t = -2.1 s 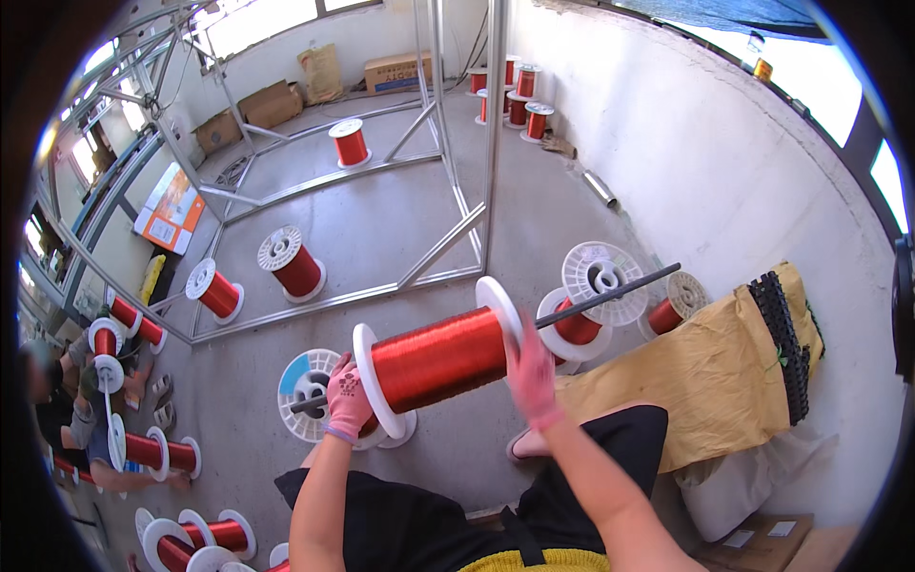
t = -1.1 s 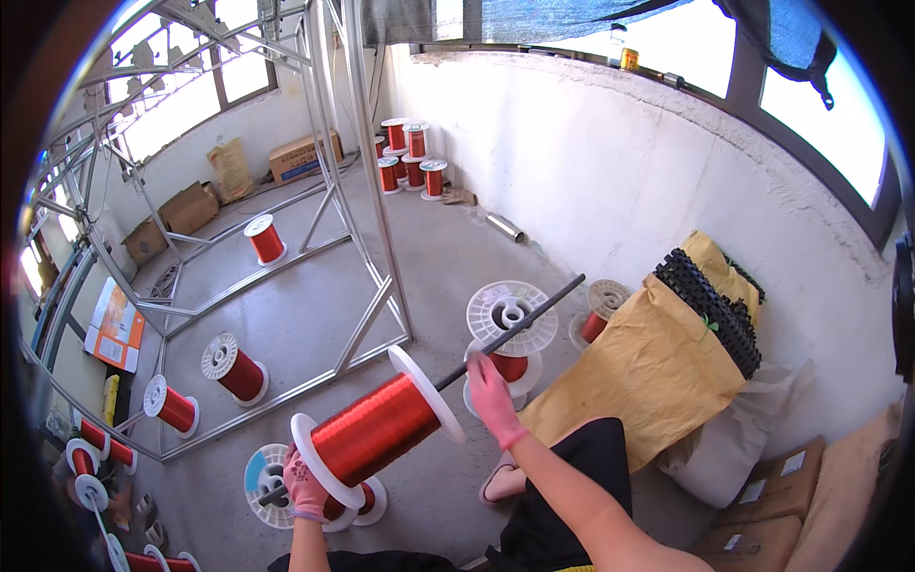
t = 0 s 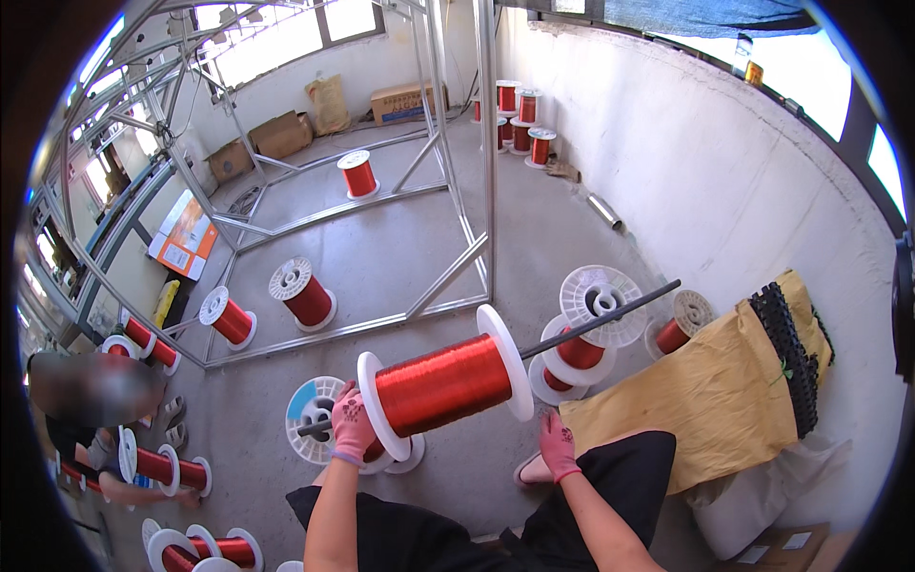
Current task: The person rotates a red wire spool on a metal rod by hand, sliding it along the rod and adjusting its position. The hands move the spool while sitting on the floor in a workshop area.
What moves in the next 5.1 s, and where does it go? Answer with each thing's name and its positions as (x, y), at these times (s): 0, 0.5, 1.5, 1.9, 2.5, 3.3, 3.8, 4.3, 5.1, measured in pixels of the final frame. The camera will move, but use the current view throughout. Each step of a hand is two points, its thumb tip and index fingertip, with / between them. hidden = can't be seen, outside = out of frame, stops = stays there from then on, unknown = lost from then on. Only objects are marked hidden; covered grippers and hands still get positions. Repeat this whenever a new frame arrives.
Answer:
red wire spool with white flanges: (443, 385) (440, 385) (442, 384) (446, 384) (443, 387) (444, 386) (458, 376) (469, 361) (457, 377)
left hand: (378, 402)/(377, 399) (374, 403)/(375, 400) (377, 401)/(377, 398) (380, 401)/(380, 398) (381, 403)/(380, 401) (376, 401)/(376, 399) (377, 399)/(380, 401) (401, 393)/(397, 392) (390, 407)/(385, 404)
right hand: (545, 417)/(549, 410) (561, 343)/(557, 336) (533, 422)/(535, 411) (544, 415)/(547, 407) (486, 319)/(497, 318) (527, 456)/(534, 445) (509, 302)/(511, 289) (558, 439)/(558, 420) (556, 414)/(563, 406)

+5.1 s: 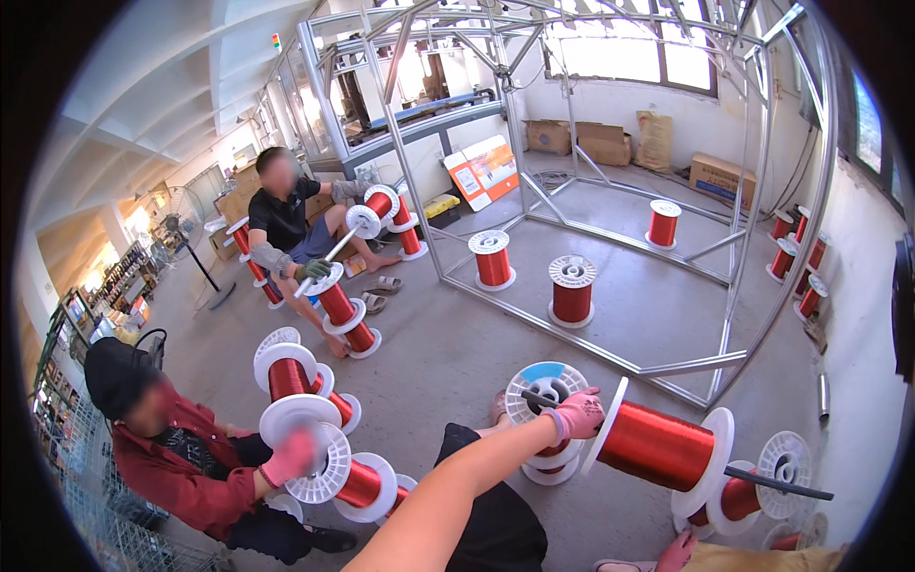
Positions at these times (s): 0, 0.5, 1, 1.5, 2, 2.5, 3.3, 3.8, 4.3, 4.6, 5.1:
right hand: (682, 532)/(689, 531) (747, 426)/(765, 420) (679, 502)/(693, 492) (658, 530)/(679, 526) (746, 481)/(752, 473) (720, 423)/(722, 428) (652, 533)/(661, 532) (758, 461)/(760, 451) (729, 407)/(729, 420) (647, 548)/(661, 546) (664, 533)/(671, 530)

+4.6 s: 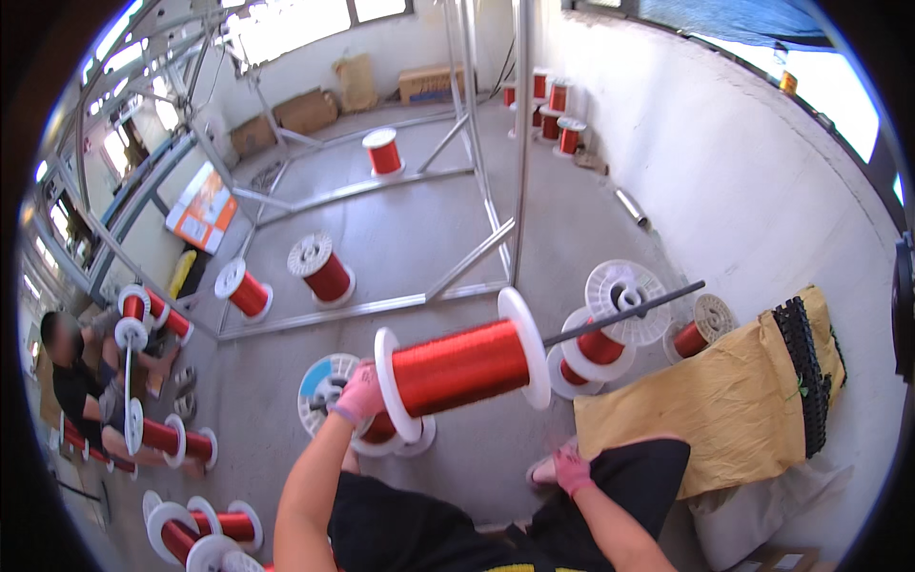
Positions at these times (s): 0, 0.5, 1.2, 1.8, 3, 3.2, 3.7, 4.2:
right hand: (546, 449)/(557, 437) (547, 428)/(552, 418) (492, 298)/(512, 293) (544, 428)/(556, 414) (505, 317)/(513, 310) (549, 454)/(558, 441) (544, 442)/(551, 436) (579, 376)/(578, 364)

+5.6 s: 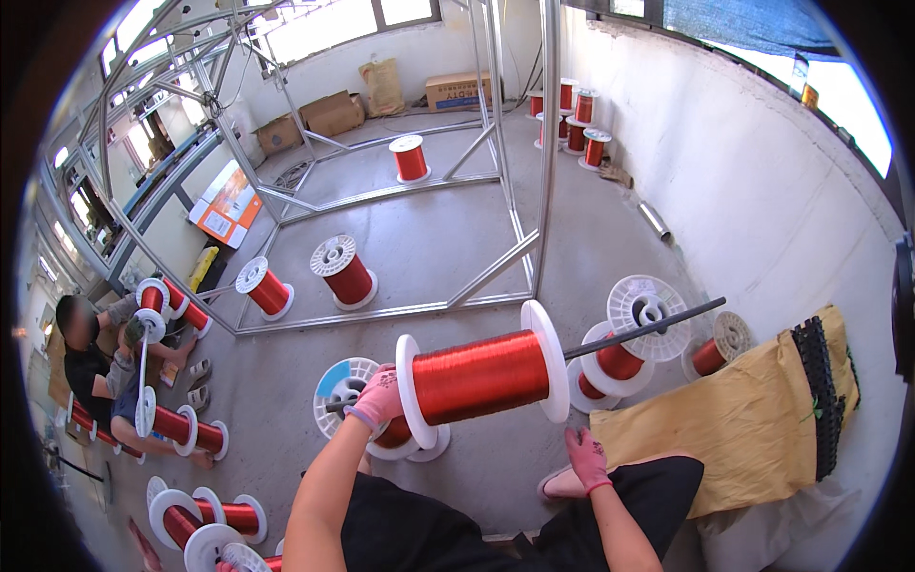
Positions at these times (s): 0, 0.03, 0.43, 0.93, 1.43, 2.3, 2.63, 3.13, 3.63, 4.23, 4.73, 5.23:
right hand: (578, 428)/(581, 431) (581, 423)/(583, 426) (548, 286)/(561, 288) (560, 435)/(566, 432) (565, 445)/(569, 440) (528, 307)/(543, 316) (563, 452)/(570, 444) (557, 444)/(566, 434) (576, 308)/(578, 301) (543, 328)/(552, 324) (572, 415)/(576, 405) (590, 402)/(586, 401)

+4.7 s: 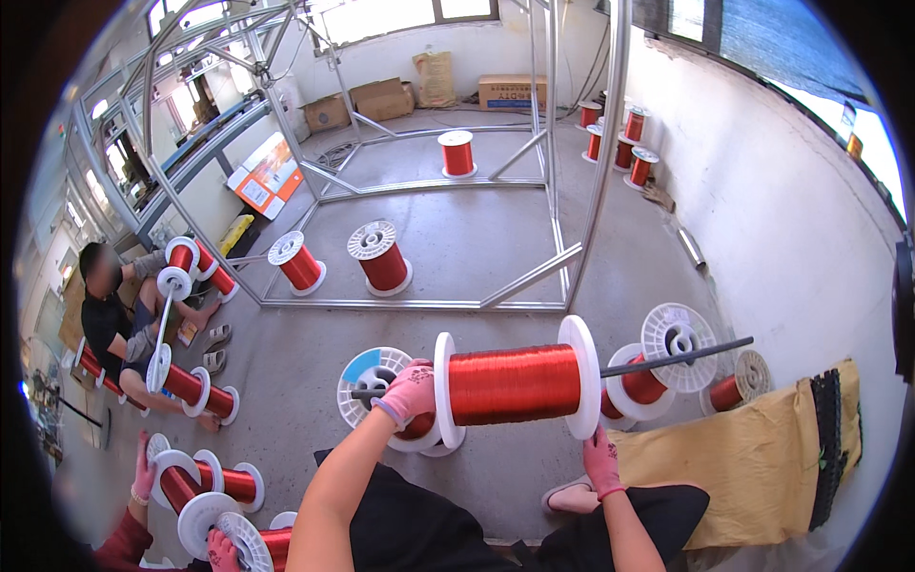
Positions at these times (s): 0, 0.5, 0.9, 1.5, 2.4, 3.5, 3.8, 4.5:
right hand: (589, 434)/(593, 424) (610, 424)/(606, 423) (572, 307)/(588, 313) (585, 318)/(594, 319) (577, 456)/(584, 448) (566, 313)/(580, 323) (579, 402)/(604, 379) (613, 433)/(619, 424)

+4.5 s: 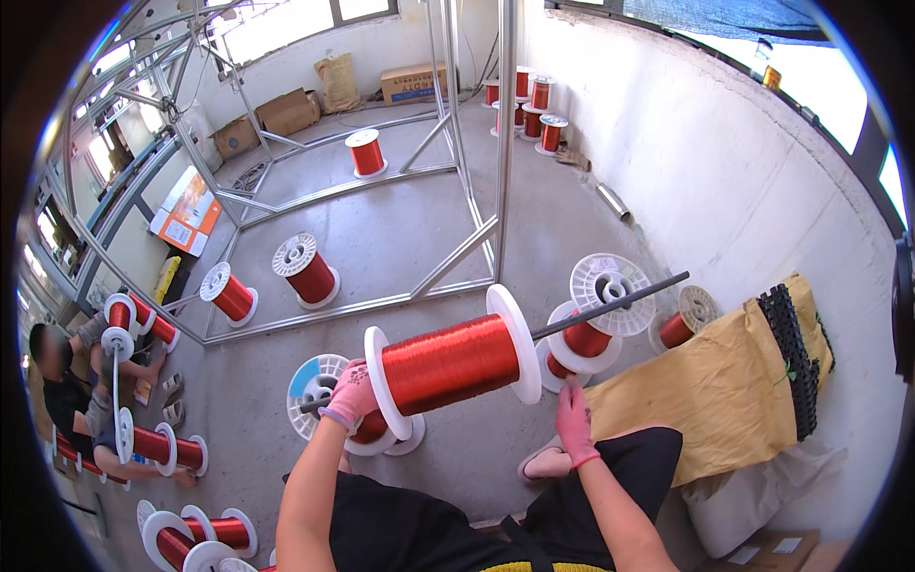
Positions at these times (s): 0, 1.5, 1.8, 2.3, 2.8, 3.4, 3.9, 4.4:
right hand: (565, 389)/(570, 379) (557, 405)/(562, 396) (577, 328)/(567, 323) (506, 297)/(515, 292) (556, 416)/(562, 408) (558, 287)/(554, 286) (508, 304)/(514, 301) (545, 418)/(555, 407)

